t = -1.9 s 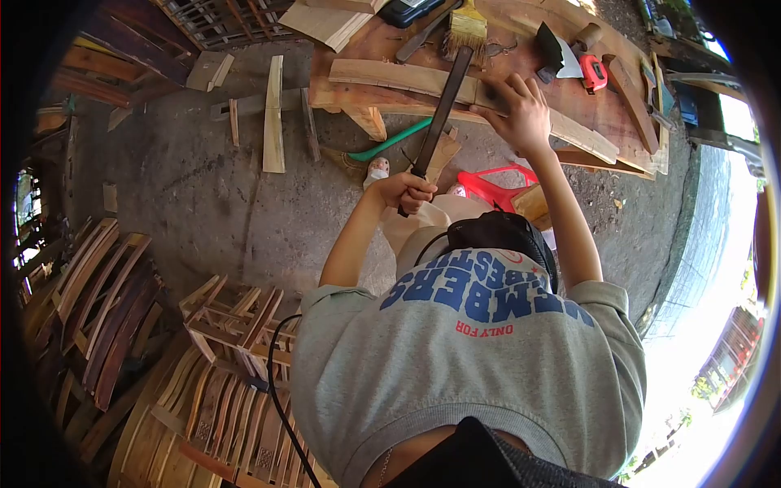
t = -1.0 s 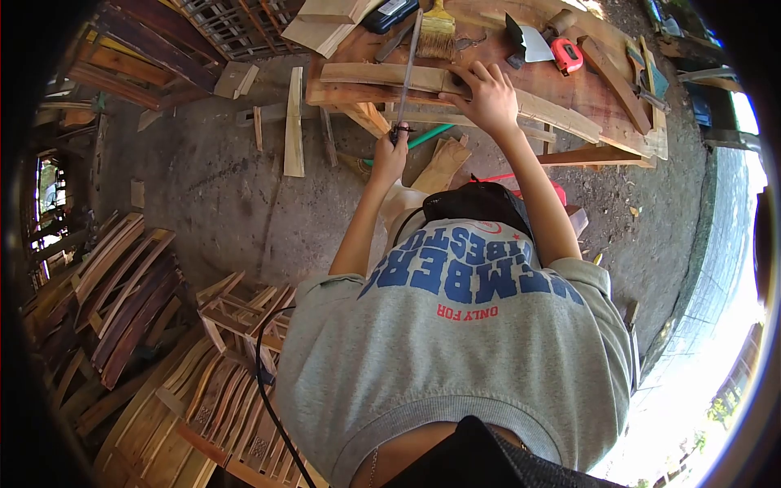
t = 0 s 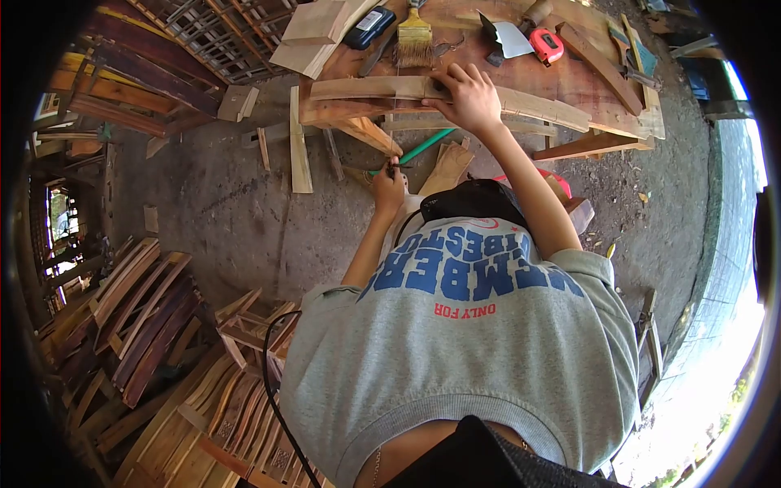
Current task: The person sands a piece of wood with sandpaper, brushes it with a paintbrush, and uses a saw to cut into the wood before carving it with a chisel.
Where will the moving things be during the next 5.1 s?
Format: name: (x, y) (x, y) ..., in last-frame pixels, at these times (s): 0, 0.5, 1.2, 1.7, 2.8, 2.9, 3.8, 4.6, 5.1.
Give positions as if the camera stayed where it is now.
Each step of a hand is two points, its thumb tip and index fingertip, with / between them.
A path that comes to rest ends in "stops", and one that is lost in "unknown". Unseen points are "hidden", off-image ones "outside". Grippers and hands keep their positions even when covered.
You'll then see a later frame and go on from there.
hand saw with dark handle: (394, 122) (393, 124) (381, 149) (389, 162) (601, 121) (588, 116) (568, 121) (574, 104) (568, 117)
curved wooden slat with knot: (451, 89) (450, 94) (447, 99) (451, 98) (461, 98) (460, 96) (473, 96) stops
left hand: (398, 157)/(402, 170) (399, 164)/(402, 172) (390, 192)/(389, 202) (389, 195)/(391, 207) (536, 118)/(530, 85) (544, 121)/(539, 87) (558, 124)/(550, 97) stops
right hand: (427, 103)/(435, 76) (425, 106)/(433, 81) (421, 114)/(427, 87) (421, 111)/(428, 83) (579, 146)/(568, 148) (576, 148)/(572, 148) (558, 155)/(561, 155) (561, 143)/(563, 146) (558, 159)/(562, 159)

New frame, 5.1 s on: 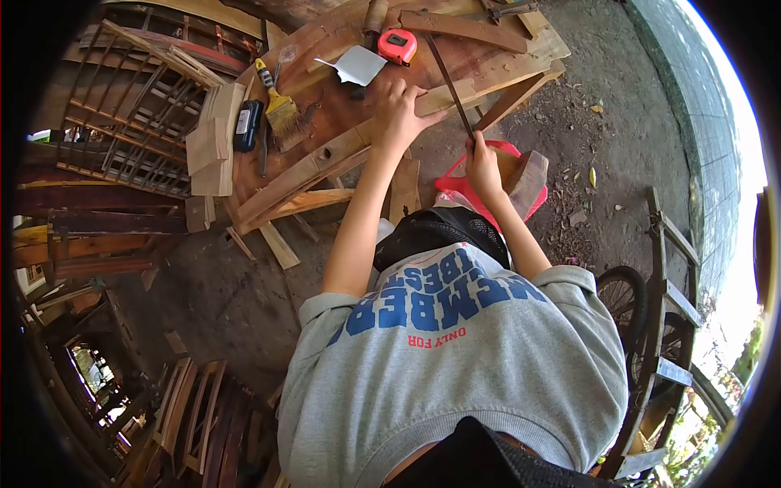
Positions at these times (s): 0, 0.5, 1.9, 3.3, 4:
hand saw with dark handle: (455, 98) (467, 119) (470, 136) (464, 114) (466, 138)
right hand: (466, 144)/(470, 142) (479, 158)/(483, 155) (470, 180)/(474, 176) (463, 154)/(466, 151) (464, 181)/(467, 176)

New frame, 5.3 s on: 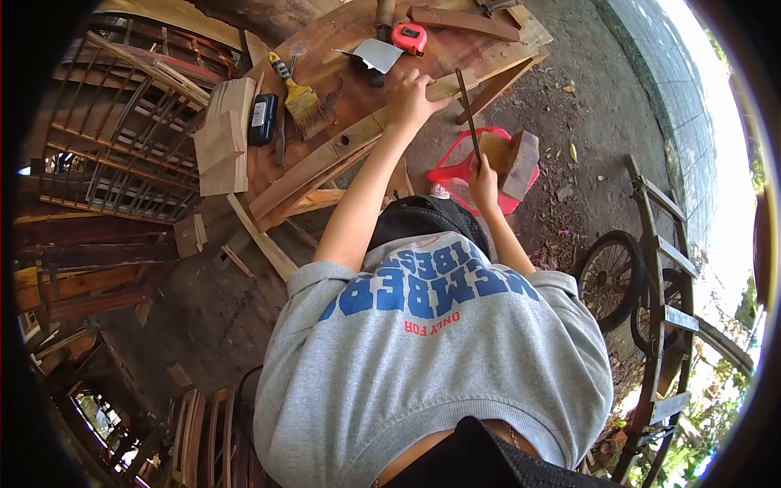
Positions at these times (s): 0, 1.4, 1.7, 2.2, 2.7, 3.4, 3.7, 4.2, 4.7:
hand saw with dark handle: (470, 120) (467, 117) (463, 105) (468, 121) (465, 115) (461, 111) (459, 111) (454, 90) (462, 121)
left hand: (447, 101)/(431, 86) (442, 97)/(425, 81) (442, 97)/(424, 82) (439, 99)/(424, 84) (439, 100)/(423, 84) stops
right hand: (473, 158)/(474, 155) (473, 157)/(474, 154) (467, 148)/(469, 141) (471, 157)/(472, 153) (471, 157)/(472, 152) (461, 151)/(464, 147) (464, 156)/(467, 153) (460, 132)/(464, 127) (472, 165)/(473, 165)

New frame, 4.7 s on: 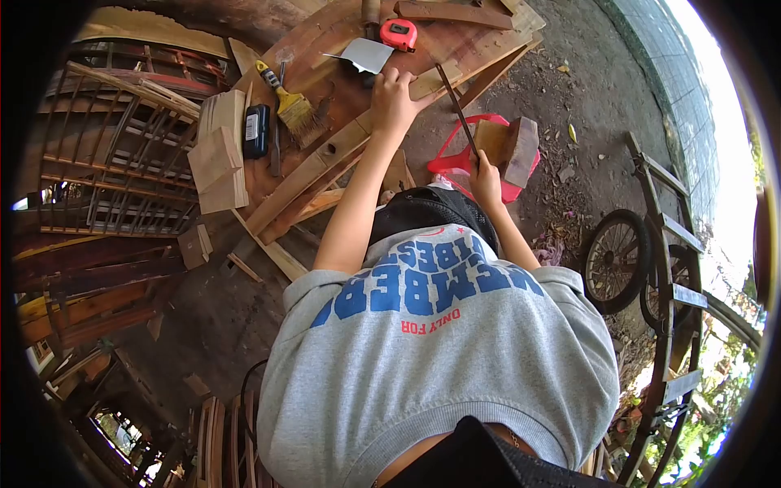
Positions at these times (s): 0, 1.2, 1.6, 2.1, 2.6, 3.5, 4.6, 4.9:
hand saw with dark handle: (460, 115) (448, 78) (448, 80) (456, 95) (451, 85) (460, 83) (451, 69) (467, 87)
curved wooden slat with knot: (353, 134) (354, 141) (354, 140) (349, 145) (358, 144) (378, 147) (377, 138) (377, 138)
left hand: (433, 95)/(412, 83) (436, 106)/(418, 90) (437, 105)/(419, 88) (435, 104)/(412, 88) (432, 88)/(405, 84) (446, 86)/(421, 80) stops
right hand: (473, 159)/(474, 158) (454, 117)/(456, 113) (460, 124)/(460, 115) (463, 135)/(464, 129) (474, 120)/(472, 113) (485, 116)/(483, 115) (475, 106)/(473, 102) (492, 121)/(489, 114)

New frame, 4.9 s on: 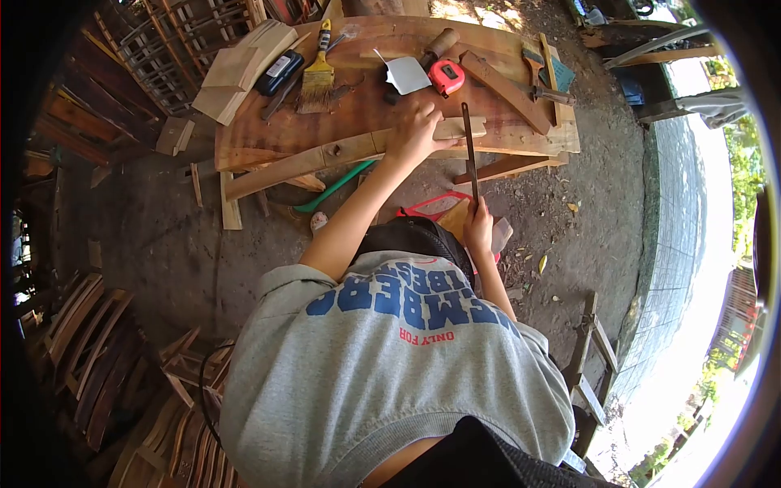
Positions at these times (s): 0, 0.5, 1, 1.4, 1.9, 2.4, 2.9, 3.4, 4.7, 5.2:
hand saw with dark handle: (471, 159) (471, 144) (472, 140) (473, 142) (473, 143) (473, 144) (471, 134) (474, 140) (474, 132) (461, 142)
right hand: (471, 200)/(473, 193) (469, 185)/(469, 184) (469, 165)/(466, 183) (473, 163)/(468, 182) (472, 164)/(469, 183) (471, 162)/(470, 181) (469, 163)/(464, 177) (473, 162)/(469, 182) (476, 163)/(471, 182) (466, 163)/(464, 185)

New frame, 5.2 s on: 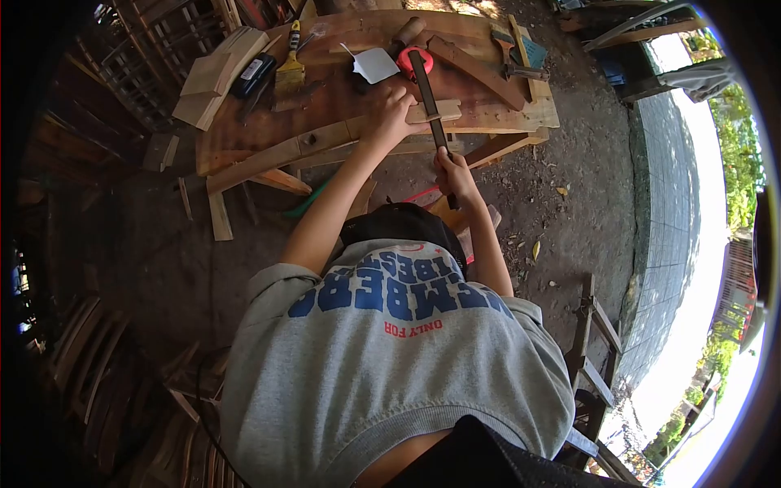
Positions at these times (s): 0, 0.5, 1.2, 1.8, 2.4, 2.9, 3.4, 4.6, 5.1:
hand saw with dark handle: (434, 124) (447, 128) (474, 132) (443, 129) (438, 108) (440, 112) (445, 138) (448, 128) (484, 134)
right hand: (442, 146)/(442, 168) (452, 147)/(450, 168) (469, 162)/(465, 172) (447, 169)/(452, 171) (442, 146)/(447, 148) (444, 148)/(448, 151) (447, 176)/(449, 178) (445, 150)/(440, 166) (482, 152)/(475, 172)

